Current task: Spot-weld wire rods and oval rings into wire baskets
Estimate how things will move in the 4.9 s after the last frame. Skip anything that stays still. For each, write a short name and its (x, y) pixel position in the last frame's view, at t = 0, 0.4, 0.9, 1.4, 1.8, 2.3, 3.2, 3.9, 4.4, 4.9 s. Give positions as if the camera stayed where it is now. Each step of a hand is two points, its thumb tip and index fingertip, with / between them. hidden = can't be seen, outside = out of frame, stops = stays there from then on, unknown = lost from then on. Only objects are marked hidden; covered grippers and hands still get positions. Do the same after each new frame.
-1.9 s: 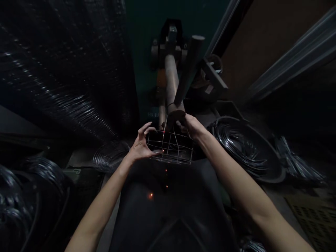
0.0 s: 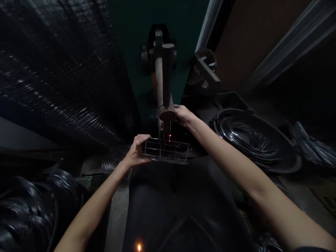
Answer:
round wire basket: (166, 150) (180, 194) (182, 197) (181, 193) (180, 198) (174, 197) (178, 184) (179, 170) (172, 149) (171, 146)
curved wire handle pair: (166, 130) (183, 146) (181, 152) (179, 152) (178, 152) (181, 150) (174, 147) (178, 137) (171, 132) (170, 134)
left hand: (155, 160)/(147, 137) (176, 219)/(180, 215) (190, 176)/(193, 167) (188, 167)/(187, 159) (179, 155)/(188, 156) (178, 153)/(180, 162) (170, 192)/(164, 177) (171, 176)/(158, 157) (165, 155)/(151, 136) (165, 149)/(151, 129)
right hand: (166, 109)/(169, 110) (194, 165)/(194, 161) (177, 140)/(171, 138) (186, 141)/(180, 134) (180, 187)/(182, 178) (184, 184)/(186, 187) (168, 162)/(170, 158) (169, 141)/(173, 140) (162, 122)/(170, 121) (162, 119)/(170, 119)

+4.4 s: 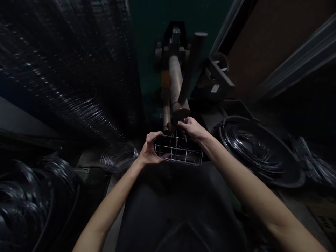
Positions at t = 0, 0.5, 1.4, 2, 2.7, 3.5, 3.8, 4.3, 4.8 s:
round wire basket: (178, 149) (176, 146) (170, 145) (170, 146) (184, 173) (178, 239) (176, 221) (184, 234) (185, 232)
curved wire handle pair: (178, 132) (176, 133) (169, 134) (172, 129) (193, 158) (180, 154) (176, 140) (172, 133) (173, 131)
left hand: (169, 154)/(158, 133) (169, 148)/(158, 126) (161, 146)/(145, 123) (161, 150)/(150, 125) (179, 163)/(179, 166) (171, 155)/(173, 151) (164, 144)/(168, 138) (157, 138)/(163, 132) (158, 135)/(163, 131)
right hand: (171, 121)/(178, 120) (170, 117)/(178, 118) (169, 113)/(173, 114) (176, 106)/(178, 107) (185, 190)/(178, 188) (190, 157)/(184, 152) (195, 150)/(184, 138) (191, 140)/(179, 130) (190, 137)/(180, 129)

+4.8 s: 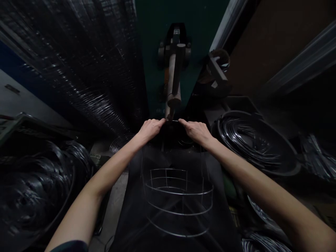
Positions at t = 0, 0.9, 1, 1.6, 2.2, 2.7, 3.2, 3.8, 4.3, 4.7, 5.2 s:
round wire basket: (177, 200) (172, 198) (172, 197) (174, 198) (175, 178) (159, 155) (159, 149) (155, 145) (151, 143) stops
curved wire handle pair: (172, 121) (169, 121) (170, 120) (176, 121) (189, 117) (180, 132) (181, 134) (176, 131) (173, 128) (171, 127) (168, 128)
short wire rod: hidden hidden hidden hidden hidden hidden hidden (184, 134) (176, 126) (173, 125) (172, 124)
left hand: (159, 124)/(164, 121) (158, 124)/(160, 122) (158, 125)/(159, 122) (162, 124)/(162, 122) (151, 158)/(157, 164) (139, 143)/(150, 145) (142, 137)/(146, 138) (137, 133)/(142, 135) (148, 137)/(139, 132) (147, 135)/(139, 131) (146, 131)/(137, 128)
right hand: (186, 126)/(178, 120) (181, 124)/(178, 123) (180, 123)/(179, 124) (188, 125)/(186, 128) (217, 130)/(208, 132) (266, 202)/(267, 201) (262, 199)/(263, 195) (184, 135)/(185, 138) (176, 126)/(178, 129) (173, 126)/(176, 128) (172, 124)/(174, 125)

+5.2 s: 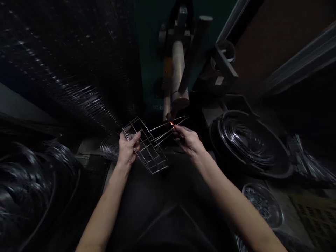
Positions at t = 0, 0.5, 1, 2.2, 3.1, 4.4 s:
round wire basket: (145, 145) (145, 143) (148, 153) (155, 159) (148, 149) (144, 151)
curved wire handle pair: (168, 129) (165, 124) (174, 167) (177, 136) (176, 135) (167, 130)
short wire rod: hidden hidden hidden hidden (202, 156) (173, 124)
left hand: (142, 133)/(131, 128) (139, 129)/(129, 127) (159, 170)/(147, 161) (149, 169)/(141, 150) (139, 154)/(135, 140) (133, 143)/(131, 139)
right hand: (173, 124)/(175, 126) (180, 127)/(182, 130) (158, 139)/(158, 138) (250, 198)/(261, 205) (202, 157)/(202, 158) (172, 125)/(176, 126)

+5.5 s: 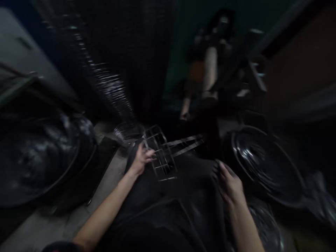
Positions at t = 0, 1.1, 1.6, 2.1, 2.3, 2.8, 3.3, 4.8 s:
round wire basket: hidden hidden hidden (153, 126) (170, 153) (181, 172) (194, 175) (182, 174)
curved wire handle pair: hidden hidden hidden hidden hidden hidden (317, 107) (193, 139)
left hand: (155, 150)/(149, 140) (108, 159)/(108, 158) unknown
right hand: (218, 163)/(219, 163) (216, 172)/(217, 172) (264, 163)/(266, 161) (265, 162)/(260, 158) (258, 161)/(256, 161) (266, 165)/(259, 161) (335, 117)/(320, 115) (186, 145)/(189, 146)

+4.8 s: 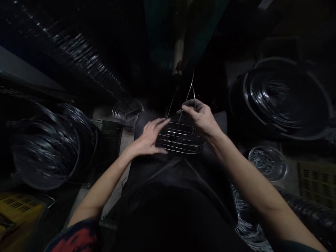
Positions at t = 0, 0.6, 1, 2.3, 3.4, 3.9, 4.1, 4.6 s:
round wire basket: (181, 137) (185, 109) (185, 100) (182, 88) (177, 90) (176, 85) (175, 86) (174, 94)
curved wire handle pair: (186, 94) (192, 67) (190, 66) (182, 72) (180, 72) (177, 72) (175, 71) (181, 70)
left hand: (170, 143)/(170, 118) (174, 114)/(169, 88) (175, 106)/(168, 76) (174, 91)/(161, 50) (168, 94)/(152, 56) (165, 90)/(147, 52) (164, 88)/(146, 51) (162, 98)/(154, 65)
right hand: (179, 104)/(184, 105) (181, 70)/(189, 75) (183, 64)/(191, 64) (178, 52)/(187, 51) (181, 34)/(185, 42) unknown

